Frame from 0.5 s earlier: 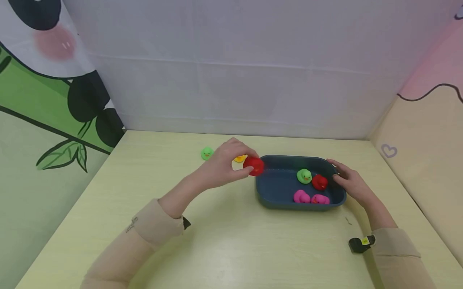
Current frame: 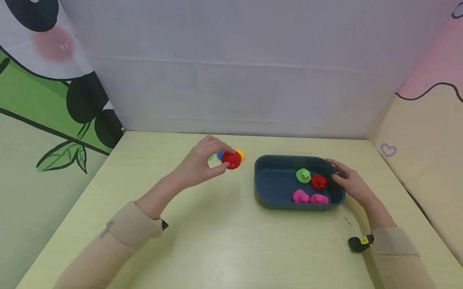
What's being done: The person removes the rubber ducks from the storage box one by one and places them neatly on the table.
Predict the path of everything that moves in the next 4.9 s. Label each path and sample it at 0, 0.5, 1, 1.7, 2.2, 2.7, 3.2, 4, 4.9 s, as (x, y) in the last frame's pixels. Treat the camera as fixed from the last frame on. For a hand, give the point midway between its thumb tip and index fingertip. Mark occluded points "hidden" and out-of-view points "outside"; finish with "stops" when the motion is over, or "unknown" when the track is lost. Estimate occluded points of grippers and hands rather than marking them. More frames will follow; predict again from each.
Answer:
red rubber duck: (231, 160) (212, 155) (200, 146) (193, 148) (192, 154) stops
left hand: (225, 160) (206, 155) (192, 145) (186, 146) (184, 150) (184, 150) (184, 147) (195, 143) (226, 144)

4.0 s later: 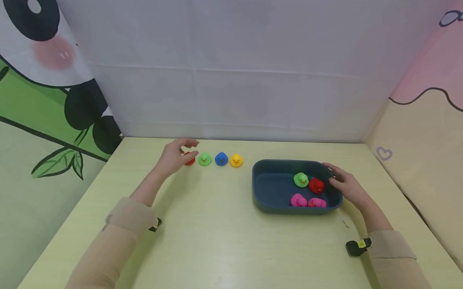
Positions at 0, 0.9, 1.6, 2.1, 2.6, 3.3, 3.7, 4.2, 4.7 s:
left hand: (192, 148) (223, 149) (256, 159) (277, 170) (290, 183) (298, 199) (297, 202) (297, 201) (296, 196)

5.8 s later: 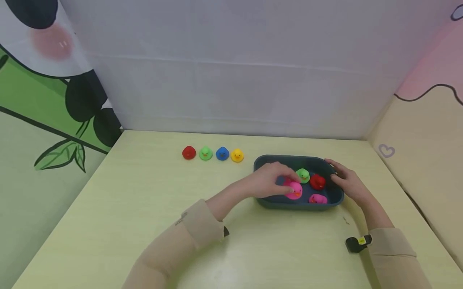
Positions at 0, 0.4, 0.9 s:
pink rubber duck: (293, 189) (286, 184) (264, 173)
left hand: (289, 187) (280, 181) (257, 171)

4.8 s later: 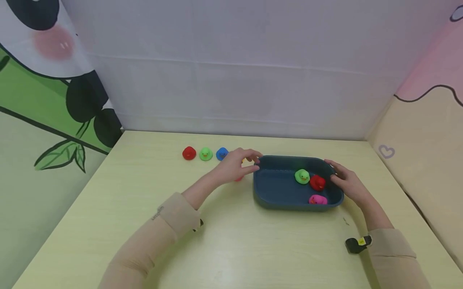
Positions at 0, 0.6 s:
left hand: (253, 162) (267, 162)

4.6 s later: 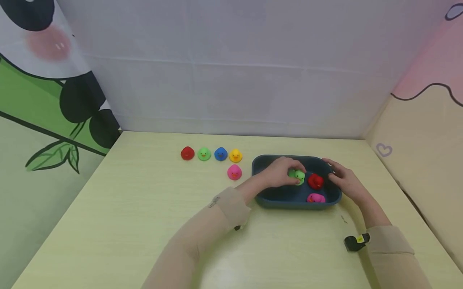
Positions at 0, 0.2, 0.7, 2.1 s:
green rubber duck: (297, 177) (296, 176) (294, 172) (258, 157)
left hand: (296, 176) (295, 176) (293, 171) (254, 155)

